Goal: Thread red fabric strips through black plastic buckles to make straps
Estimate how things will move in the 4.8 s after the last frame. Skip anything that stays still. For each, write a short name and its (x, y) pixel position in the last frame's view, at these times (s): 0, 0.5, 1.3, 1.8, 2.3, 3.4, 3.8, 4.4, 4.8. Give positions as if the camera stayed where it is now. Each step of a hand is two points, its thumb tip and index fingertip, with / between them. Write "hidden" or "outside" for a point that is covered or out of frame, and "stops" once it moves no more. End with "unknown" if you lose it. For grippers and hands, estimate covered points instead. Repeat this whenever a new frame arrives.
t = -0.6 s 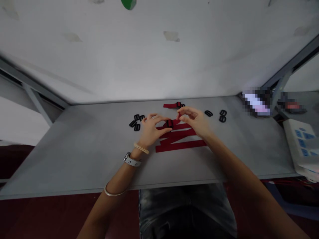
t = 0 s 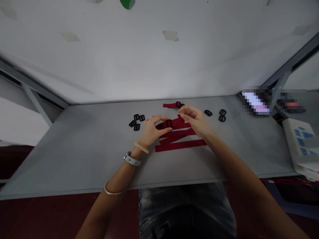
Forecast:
left hand: (171, 128)/(170, 120) (172, 130)/(172, 122) (173, 131)/(173, 125) (172, 131)/(172, 126) (169, 125)/(170, 119) (170, 125)/(171, 129) (169, 126)/(168, 128) (169, 126)/(168, 128) (162, 123)/(162, 126)
right hand: (180, 114)/(178, 114) (174, 123)/(177, 119) (174, 123)/(175, 123) (175, 125)/(171, 127) (168, 129)/(169, 116) (172, 129)/(170, 123) (171, 129)/(169, 122) (168, 132)/(168, 123) (172, 125)/(172, 116)

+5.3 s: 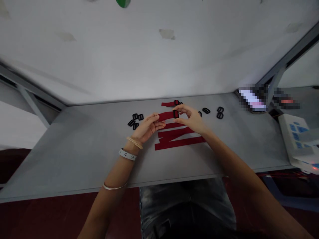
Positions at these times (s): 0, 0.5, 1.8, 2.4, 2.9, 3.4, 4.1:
red fabric strip: (173, 125) (173, 125) (171, 124) (169, 128) (173, 114) (172, 116) (167, 120)
black plastic slider buckle: (141, 117) hidden (144, 117) (148, 110) (150, 110) (159, 113) (167, 122)
left hand: (161, 116)/(158, 118) (157, 117)/(155, 114) (145, 119)/(144, 116) (147, 111)/(150, 109) (149, 111)/(153, 108) (160, 117)/(162, 108) (169, 124)/(166, 118)
right hand: (172, 120)/(173, 112) (169, 119)/(167, 113) (177, 123)/(176, 124) (167, 128)/(169, 126) (175, 112)/(175, 114) (173, 115)/(173, 117) (169, 122)/(168, 118)

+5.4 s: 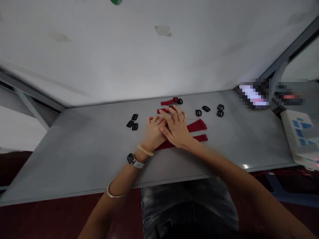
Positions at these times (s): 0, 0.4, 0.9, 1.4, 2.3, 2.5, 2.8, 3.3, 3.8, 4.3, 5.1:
red fabric strip: hidden hidden (172, 120) (171, 122) (167, 128) (167, 125) (166, 118) (165, 120) (162, 122) (162, 122) (163, 116)
black plastic slider buckle: hidden hidden (162, 120) hidden hidden hidden hidden hidden (156, 124) (155, 124) (150, 116)
black plastic loop buckle: (198, 113) (198, 113) (198, 113) (198, 113) (201, 112) (198, 110) (172, 119) (172, 113) (170, 116) (169, 118) (178, 115)
left hand: (169, 126)/(170, 124) (171, 128)/(171, 124) (163, 123)/(161, 117) (171, 127)/(171, 121) (166, 130)/(170, 126) (167, 128)/(170, 120) (165, 122)/(168, 116) (166, 123)/(168, 119) (167, 123)/(168, 118) (167, 123)/(166, 115) (156, 119)/(150, 107)
right hand: (160, 126)/(160, 112) (161, 130)/(157, 111) (180, 120)/(177, 116) (171, 125)/(168, 117) (198, 115)/(198, 112) (195, 112)/(195, 110) (169, 123)/(168, 119) (170, 118)/(170, 113) (168, 121)/(168, 115) (168, 122)/(168, 117) (175, 119)/(177, 114)

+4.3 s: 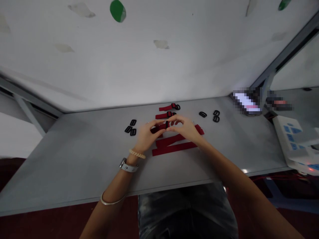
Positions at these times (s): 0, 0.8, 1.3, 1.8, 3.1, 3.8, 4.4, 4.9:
red fabric strip: (160, 128) (161, 122) (166, 131) (171, 129) (164, 127) (164, 127) (166, 127) (160, 128)
black plastic slider buckle: (154, 130) (149, 122) (160, 128) (160, 128) (163, 127) stops
black plastic loop buckle: (167, 125) (176, 121) (172, 126) (166, 128) (166, 135) (168, 134) (166, 134) hidden
left hand: (165, 129)/(165, 121) (155, 125)/(149, 113) (166, 134)/(166, 121) (166, 133)/(165, 124) (167, 132)/(162, 117) (168, 133)/(165, 119) (169, 133)/(157, 122) (169, 133)/(158, 122)
right hand: (166, 128)/(167, 123) (174, 125)/(175, 120) (171, 127)/(173, 124) (175, 120)/(175, 118) (164, 132)/(162, 124) (167, 129)/(165, 124) (168, 124)/(169, 120) (170, 122)/(173, 117)

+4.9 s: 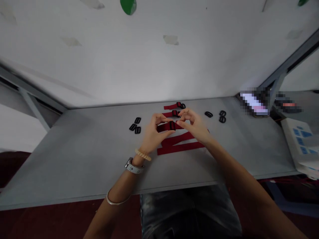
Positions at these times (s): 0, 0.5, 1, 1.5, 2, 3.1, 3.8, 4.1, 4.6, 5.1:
red fabric strip: (167, 127) (168, 130) (170, 129) (172, 121) (173, 124) (174, 127) (171, 124) (175, 121) (179, 119) (172, 122)
black plastic slider buckle: (172, 125) (174, 129) (174, 130) (169, 123) (169, 126) (171, 128) (177, 123) (179, 121) (185, 118) (184, 118)
black plastic loop buckle: hidden hidden hidden (172, 131) (172, 135) hidden hidden (183, 122) (190, 120) (189, 120)
left hand: (176, 132)/(165, 120) (177, 135)/(171, 124) (178, 135)/(173, 126) (172, 128)/(162, 118) (172, 131)/(163, 120) (171, 129)/(170, 131) (164, 127)/(163, 128) (161, 123)/(159, 125) (158, 122)/(158, 124) (140, 125)/(139, 122)
right hand: (178, 120)/(181, 116) (176, 126)/(182, 122) (177, 127)/(183, 123) (171, 133)/(171, 120) (171, 133)/(168, 123) (170, 133)/(168, 126) (172, 129)/(174, 121) (175, 125)/(176, 118) (180, 123)/(179, 117) (175, 131)/(175, 127)

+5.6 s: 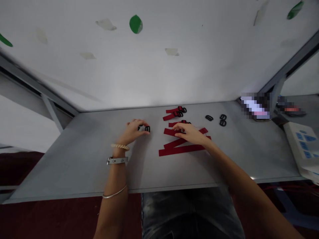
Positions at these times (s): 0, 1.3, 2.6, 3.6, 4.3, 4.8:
red fabric strip: (174, 133) (172, 130) (174, 126) (174, 129) (169, 126) (169, 126)
black plastic slider buckle: (148, 129) (174, 130) (171, 129) (173, 128) (171, 125) (169, 125)
left hand: (150, 133)/(149, 128) (175, 136)/(174, 125) (172, 136)/(173, 121) (177, 135)/(172, 120) (174, 132)/(166, 120) (171, 128)/(164, 120)
right hand: (176, 133)/(173, 132) (175, 127)/(174, 127) (177, 128)/(179, 126) (180, 120)/(174, 115) (173, 124)/(169, 121) (174, 125)/(169, 122)

